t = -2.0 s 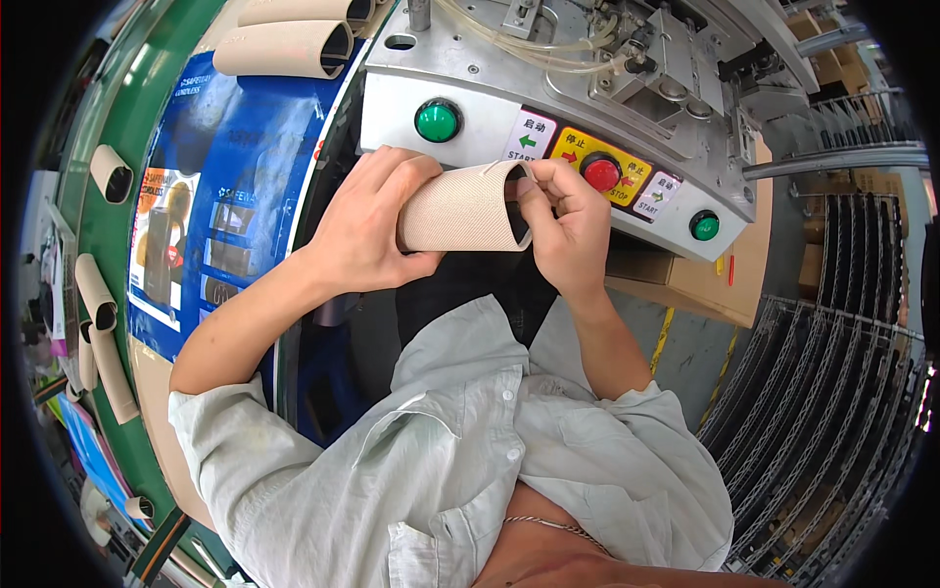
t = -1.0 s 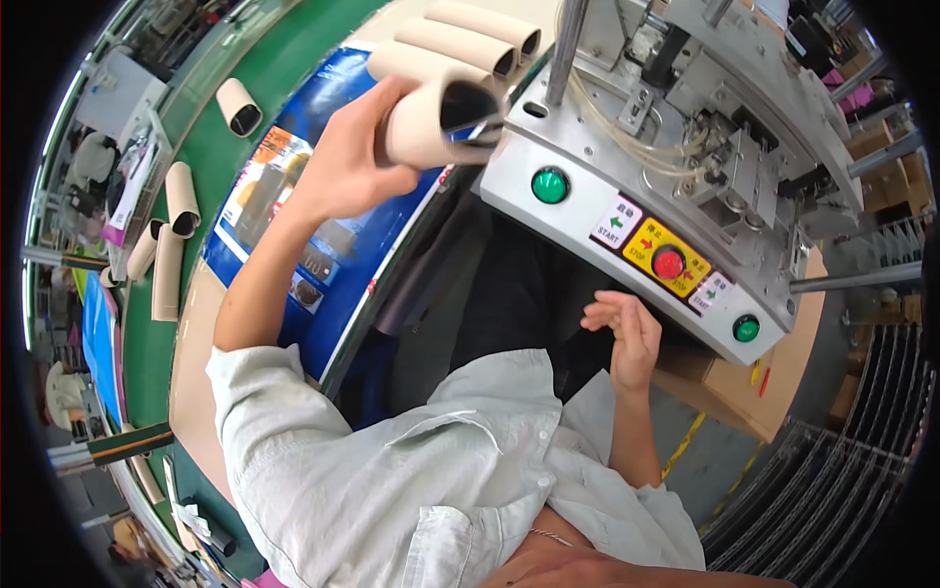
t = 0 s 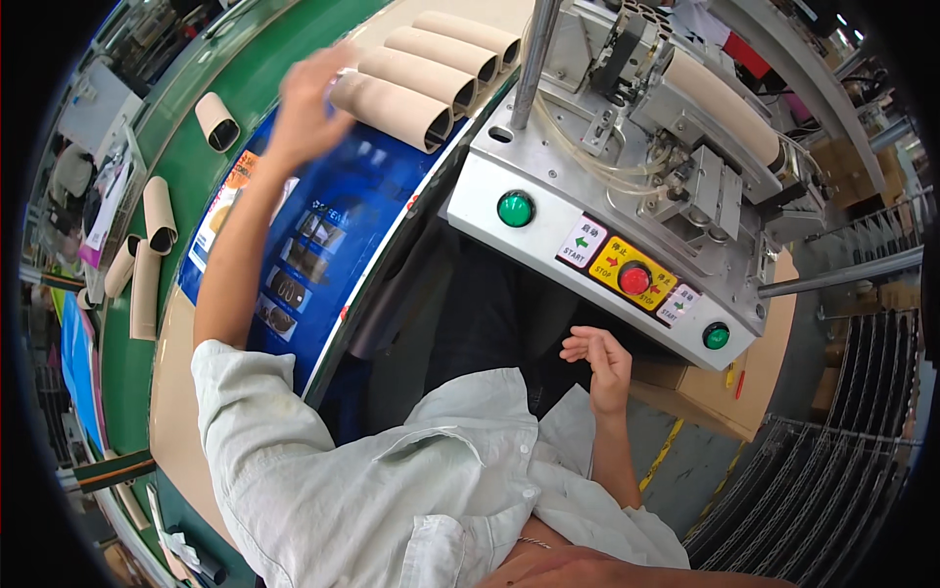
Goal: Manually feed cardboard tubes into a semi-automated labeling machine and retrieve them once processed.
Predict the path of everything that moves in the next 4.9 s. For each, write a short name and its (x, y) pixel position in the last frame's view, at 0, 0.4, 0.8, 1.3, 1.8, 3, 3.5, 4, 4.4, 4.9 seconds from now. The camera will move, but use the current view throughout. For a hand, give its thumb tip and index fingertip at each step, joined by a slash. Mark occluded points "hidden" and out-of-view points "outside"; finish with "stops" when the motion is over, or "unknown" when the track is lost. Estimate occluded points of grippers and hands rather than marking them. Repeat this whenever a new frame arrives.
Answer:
beige tube: (723, 106) (723, 106) (723, 106) (723, 106) (723, 106) (718, 107) (540, 336) (518, 353) (518, 353) (531, 361)
beige tube: (216, 122) (216, 119) (249, 38) (516, 331) (494, 319) (675, 365) (809, 187) (695, 79) (686, 78) (686, 78)
left hand: (345, 105)/(355, 52) (222, 120)/(203, 128) (215, 103)/(218, 82) (500, 249)/(524, 223) (488, 349)/(504, 299) (708, 108)/(722, 81) (506, 323)/(570, 289) (482, 349)/(517, 319) (482, 349)/(517, 318) (490, 357)/(524, 326)
right hand: (601, 338)/(578, 331) (587, 330)/(567, 322) (583, 341)/(561, 328) (539, 390)/(514, 333) (525, 351)/(503, 291) (649, 396)/(643, 327) (766, 214)/(805, 161) (726, 117)/(718, 68) (723, 121)/(714, 70) (727, 119)/(717, 78)

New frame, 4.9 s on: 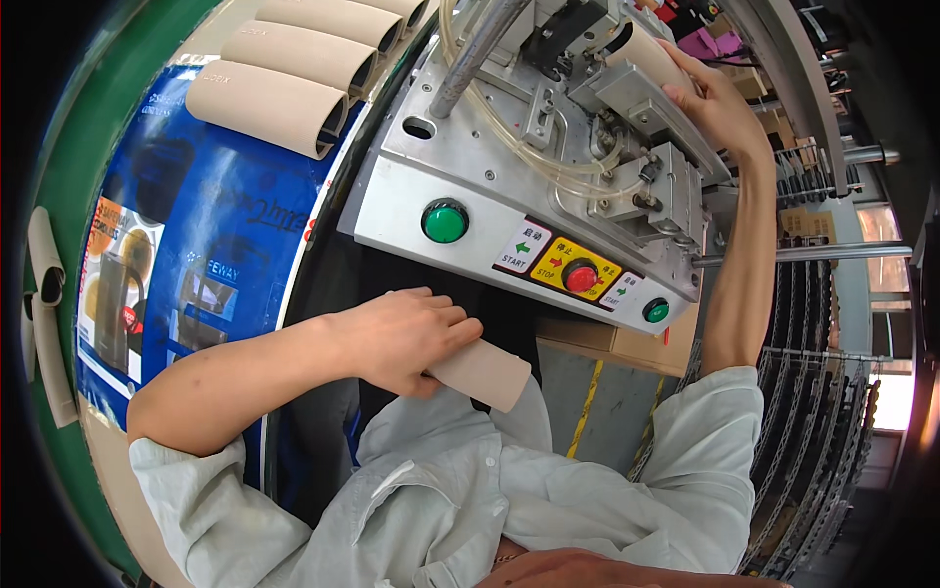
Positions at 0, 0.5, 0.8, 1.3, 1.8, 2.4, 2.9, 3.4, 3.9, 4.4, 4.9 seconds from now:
beige tube: (266, 107) (266, 107) (266, 107) (266, 107) (266, 107) (266, 107) (294, 63) (316, 52) stops
beige tube: (467, 366) (479, 350) (445, 305) (453, 302) (393, 263) (235, 178) (260, 118) (280, 103) stops
beige tube: (649, 62) (681, 85) (760, 191) stops
beige tube: (45, 256) (45, 256) (45, 256) (45, 256) (45, 256) (45, 256) (45, 256) hidden outside (468, 321) (519, 343)
beige tube: (298, 54) (298, 54) (298, 54) (298, 54) (298, 54) (298, 54) (318, 26) (350, 15) stops
beige tube: (329, 18) (329, 18) (329, 18) (329, 18) (329, 18) (329, 18) outside outside stops
beige tube: (385, 4) (385, 4) (385, 4) (385, 4) (385, 4) (385, 4) outside outside stops
left hand: (429, 379)/(458, 339) (431, 367)/(469, 323) (395, 332)/(426, 272) (401, 317)/(416, 249) (323, 237)/(367, 168) (211, 197)/(247, 121) (247, 122)/(289, 57) (61, 213)/(54, 199) (174, 227)/(189, 141) (461, 397)/(462, 309) (509, 402)/(498, 332)
right hand: (663, 94)/(654, 49) (665, 95)/(665, 56) (695, 268)/(718, 242) (561, 343)/(554, 333) (442, 319)/(436, 321) (447, 318)/(440, 315) (446, 320)/(441, 316) (449, 316)/(443, 307) (467, 371)/(450, 312) (448, 406)/(465, 311) (470, 412)/(495, 313)

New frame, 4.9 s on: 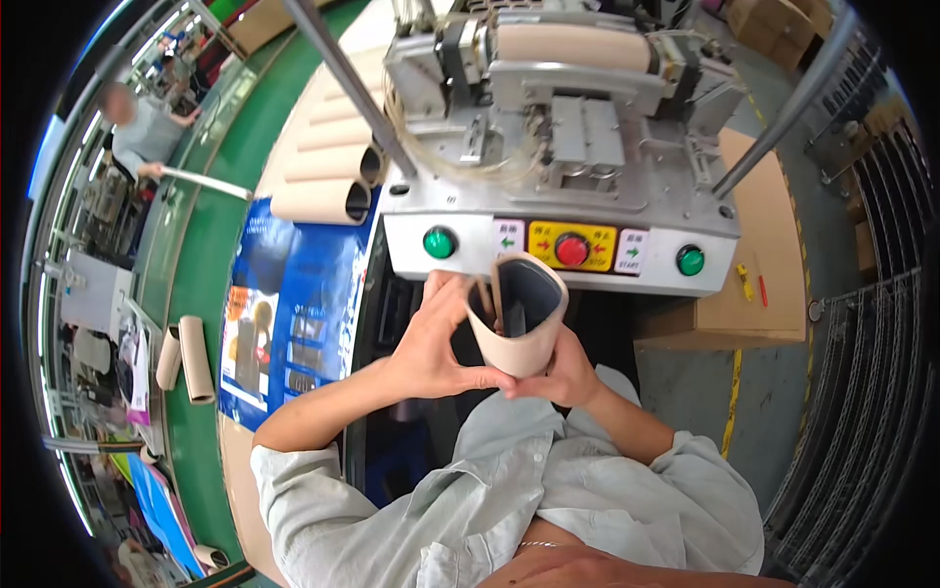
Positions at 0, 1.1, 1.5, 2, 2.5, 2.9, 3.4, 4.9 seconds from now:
beige tube: (573, 47) (513, 366) (505, 354) (509, 359) (520, 363) (516, 359) hidden (368, 256)
beige tube: (517, 316) (640, 81) (557, 35) (559, 38) (557, 34) (556, 35) (556, 42) hidden
left hand: (510, 368)/(488, 308) (500, 375)/(527, 336) (500, 375)/(518, 338) (498, 382)/(520, 344) (507, 386)/(523, 348) (507, 380)/(522, 342) (482, 351)/(490, 303) (331, 235)/(383, 215)
right hand: (503, 390)/(512, 301) (662, 143)/(677, 57) (597, 49)/(571, 10) (601, 52)/(572, 16) (597, 55)/(572, 25) (586, 59)/(558, 26) (614, 64)/(607, 24) (439, 310)/(426, 313)

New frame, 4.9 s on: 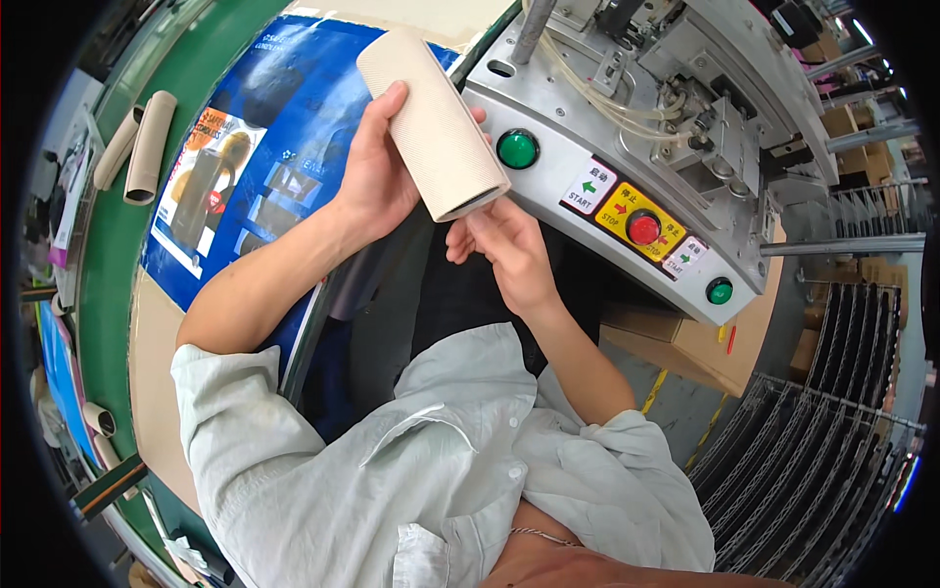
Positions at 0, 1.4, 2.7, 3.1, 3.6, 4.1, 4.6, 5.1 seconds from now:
beige tube: (432, 126) outside stops
beige tube: hidden hidden (743, 67) (743, 67) (754, 65) (503, 326) (513, 316) (515, 314)
beige tube: (150, 147) (150, 147) (517, 190) (652, 281) (766, 332) (749, 46) (708, 33) (721, 46)
left hand: (396, 80)/(450, 89) (229, 40)/(215, 24) (493, 256)/(492, 157) (708, 116)/(710, 80) (720, 66)/(764, 39) (470, 319)/(510, 296) (477, 315)/(511, 285) (475, 311)/(516, 284)
right hand: (474, 224)/(452, 221) (580, 292)/(560, 282) (489, 268)/(507, 196) (577, 326)/(591, 240) (715, 340)/(706, 273) (758, 91)/(768, 36) (734, 80)/(722, 29) (742, 89)/(729, 39)

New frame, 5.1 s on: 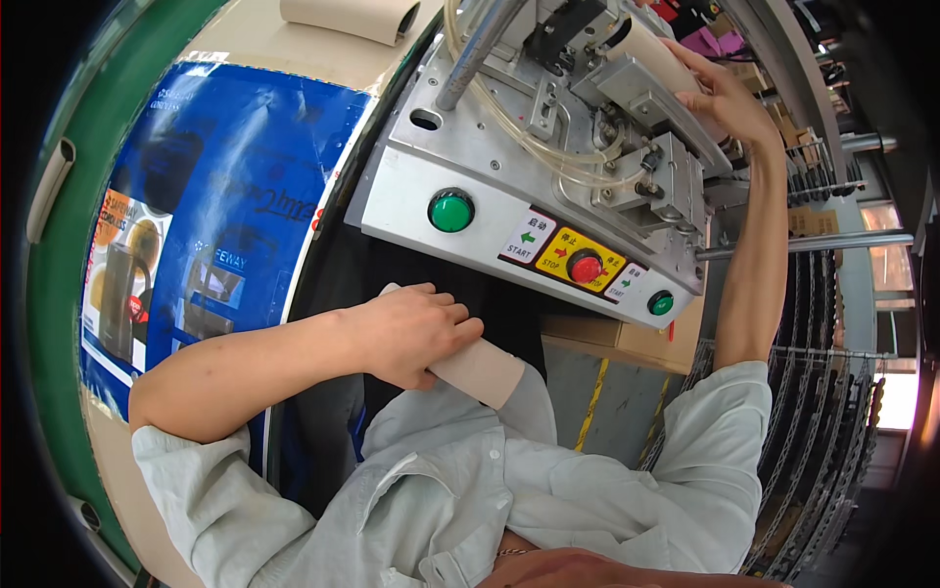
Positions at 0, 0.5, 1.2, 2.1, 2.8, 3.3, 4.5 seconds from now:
beige tube: (463, 362) (472, 368) (448, 289) (450, 275) (466, 280) (335, 176) (322, 34)
beige tube: (652, 60) (640, 51) (668, 80) stops
left hand: (423, 368)/(459, 334) (433, 375)/(466, 339) (410, 319)/(443, 261) (406, 278)/(437, 234) (419, 301)/(446, 239) (305, 145)/(364, 143) (239, 56)/outside
right hand: (670, 98)/(656, 46) (656, 86)/(644, 44) (697, 255)/(727, 227) (491, 271)/(488, 244) (514, 261)/(511, 241) (528, 295)/(495, 281) (525, 335)/(503, 329)

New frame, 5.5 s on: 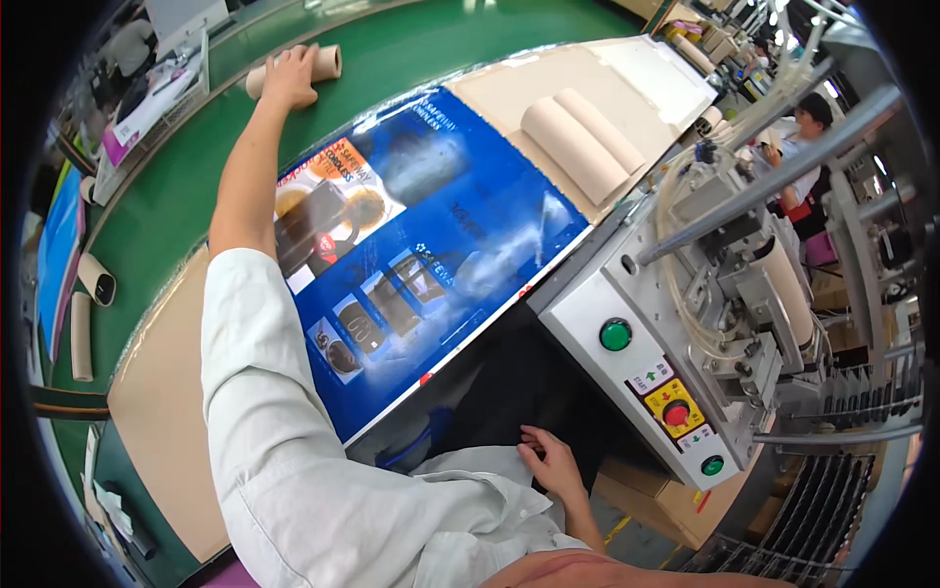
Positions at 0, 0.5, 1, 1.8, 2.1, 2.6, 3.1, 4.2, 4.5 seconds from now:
beige tube: (784, 291) (784, 291) (784, 291) (784, 291) (784, 291) (796, 289) (556, 455) stops
beige tube: (294, 72) (364, 53) (666, 439) (652, 432) (712, 481) (722, 495) (822, 352) (777, 271) (779, 269)
left hand: (306, 82)/(317, 52) (350, 81)/(347, 44) (550, 501)/(606, 450) (561, 431)/(565, 420) (724, 352)/(750, 339) (774, 281)/(800, 263) (529, 441)/(578, 429) (520, 440)/(559, 420) (522, 445)/(562, 426)
right hand: (524, 451)/(525, 432) (545, 457)/(546, 434) (650, 471)/(630, 391) (574, 442)/(637, 404) (653, 484)/(688, 436) (692, 519)/(703, 461) (786, 359)/(823, 321) (772, 288)/(780, 253) (772, 287)/(775, 252)

